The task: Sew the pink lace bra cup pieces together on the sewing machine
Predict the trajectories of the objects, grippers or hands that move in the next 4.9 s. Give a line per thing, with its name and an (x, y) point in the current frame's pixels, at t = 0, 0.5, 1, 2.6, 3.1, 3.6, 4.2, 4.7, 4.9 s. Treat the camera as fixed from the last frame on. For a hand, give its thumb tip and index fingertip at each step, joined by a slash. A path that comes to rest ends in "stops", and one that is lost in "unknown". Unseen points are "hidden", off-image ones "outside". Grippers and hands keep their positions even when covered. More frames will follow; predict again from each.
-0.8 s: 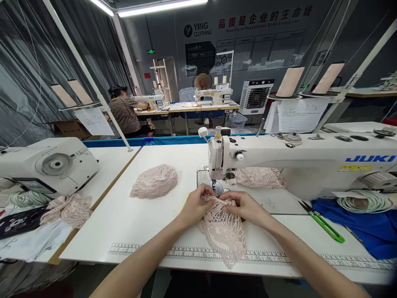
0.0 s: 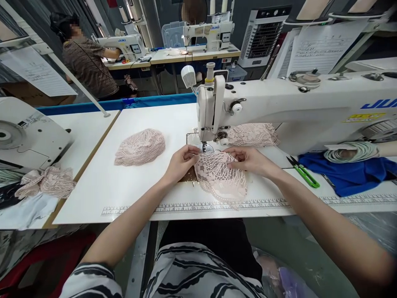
pink lace bra cup piece: (220, 175) (222, 175) (220, 184) hidden hidden (221, 177) (230, 185) (227, 182) (221, 178)
left hand: (200, 156)/(199, 152) (202, 160)/(202, 154) (208, 167)/(212, 155) unknown
right hand: (225, 165)/(222, 153) (225, 162)/(222, 153) (219, 167)/(206, 159) unknown

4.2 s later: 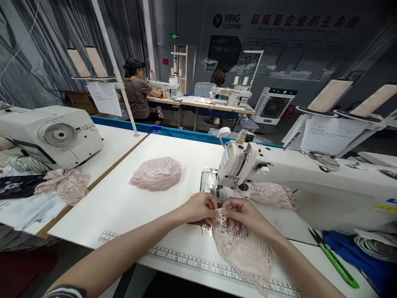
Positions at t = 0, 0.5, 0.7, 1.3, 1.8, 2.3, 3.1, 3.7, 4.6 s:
pink lace bra cup piece: (241, 247) (236, 240) (231, 231) (230, 232) (232, 234) (234, 232) (234, 229) (231, 222) (231, 221)
left hand: (221, 216)/(216, 211) (217, 206)/(217, 205) (217, 202)/(214, 206) (217, 203)/(216, 208) (220, 206)/(218, 208) (220, 208)/(223, 209) (219, 209)/(221, 209) (221, 212)/(223, 203) (219, 209)/(222, 202)
right hand: (219, 212)/(221, 213) (221, 204)/(220, 209) (227, 206)/(221, 206) (226, 209)/(222, 206) (227, 209)/(222, 206) (230, 217)/(227, 221) (222, 200)/(219, 201) (225, 205)/(222, 198) (226, 203)/(223, 198)

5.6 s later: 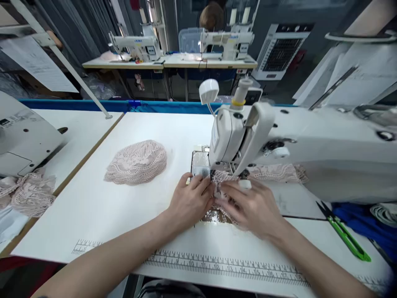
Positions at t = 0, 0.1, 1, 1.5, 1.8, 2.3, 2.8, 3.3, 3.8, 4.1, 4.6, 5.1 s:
pink lace bra cup piece: (221, 192) (221, 197) (226, 188) (227, 184) (222, 191) (221, 192) (221, 192) (220, 194) (219, 193) (219, 190) (219, 186) (220, 185)
left hand: (214, 193)/(216, 183) (215, 194)/(218, 185) (209, 179)/(213, 186) (213, 186)/(214, 191) (210, 196)/(215, 192) (210, 200)/(214, 190) (212, 195)/(215, 183) (213, 201)/(215, 191) (211, 198)/(214, 188) (211, 198)/(214, 185) (213, 197)/(214, 182) (213, 196)/(214, 182)
right hand: (222, 194)/(220, 189) (219, 203)/(221, 198) (227, 184)/(221, 183) (223, 186)/(217, 183) (230, 198)/(220, 196) (230, 199)/(217, 197) (230, 191)/(215, 185) (223, 197)/(213, 188) (221, 196)/(214, 187) (221, 193)/(216, 184) (223, 188)/(216, 179) (222, 187)/(216, 179)

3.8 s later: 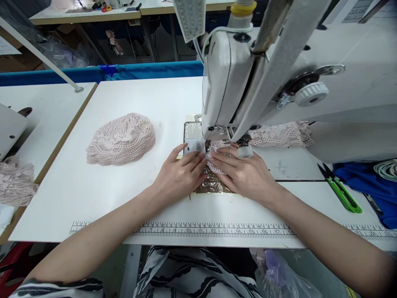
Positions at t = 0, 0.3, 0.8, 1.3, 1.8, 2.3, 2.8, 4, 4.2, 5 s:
pink lace bra cup piece: (215, 165) (215, 162) (215, 158) (216, 156) (217, 157) (220, 171) (221, 173) (182, 146) stops
left hand: (207, 171)/(209, 160) (207, 171)/(210, 157) (208, 169)/(209, 154) (208, 168)/(209, 154) (208, 167)/(209, 153) (207, 169)/(199, 166) (210, 179)/(211, 161) (210, 176)/(209, 160) stops
right hand: (217, 168)/(209, 159) (218, 164)/(211, 156) (219, 159)/(211, 150) (218, 159)/(212, 150) (213, 162)/(210, 150) (224, 152)/(224, 154) (221, 154)/(214, 144) (228, 162)/(212, 160) (226, 163)/(211, 155) (224, 161)/(212, 154)

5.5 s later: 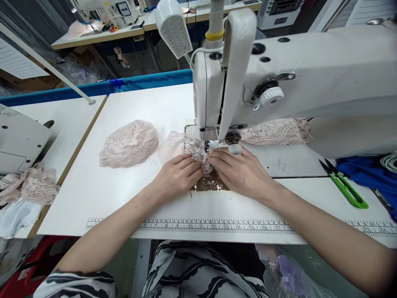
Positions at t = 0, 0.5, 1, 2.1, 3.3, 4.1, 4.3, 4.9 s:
left hand: (200, 172)/(203, 171) (203, 163)/(206, 150) (204, 152)/(205, 150) (201, 169)/(209, 159) (199, 166)/(207, 160) (199, 169)/(209, 164) (199, 168)/(209, 162) (203, 168)/(207, 159)
right hand: (221, 163)/(209, 160) (213, 151)/(209, 150) (213, 147)/(211, 147) (217, 165)/(209, 169) (218, 161)/(209, 162) (219, 164)/(210, 162) (219, 163)/(209, 163) (220, 159)/(209, 156)

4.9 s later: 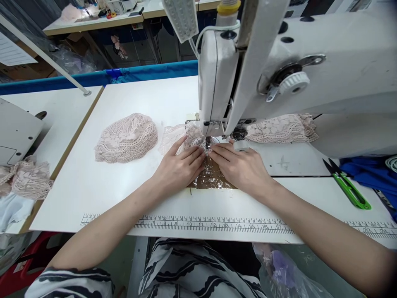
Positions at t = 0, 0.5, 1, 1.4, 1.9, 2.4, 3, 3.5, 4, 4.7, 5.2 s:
pink lace bra cup piece: (185, 137) (184, 134) (181, 133) (187, 183) (123, 179) (136, 136) (136, 143) (118, 139) (123, 138) stops
pink lace bra cup piece: (281, 129) (281, 129) (281, 129) (281, 129) (281, 129) (281, 129) (281, 129) (281, 129) (258, 127) (265, 127) (241, 194)
left hand: (203, 165)/(209, 156) (204, 161)/(208, 150) (195, 152)/(197, 142) (186, 177)/(189, 186) (91, 154)/(105, 156) (122, 119)/(124, 119) (137, 121)/(143, 111) (148, 154)/(153, 137) (194, 180)/(207, 169) (227, 185)/(240, 176) (234, 192)/(230, 182)
right hand: (222, 156)/(210, 153) (221, 155)/(210, 150) (223, 154)/(214, 149) (194, 187)/(186, 167) (119, 166)/(135, 168) (142, 117)/(146, 118) (154, 131)/(145, 129) (255, 168)/(239, 159) (281, 125)/(269, 119) (258, 135)/(252, 139) (267, 171)/(249, 170)

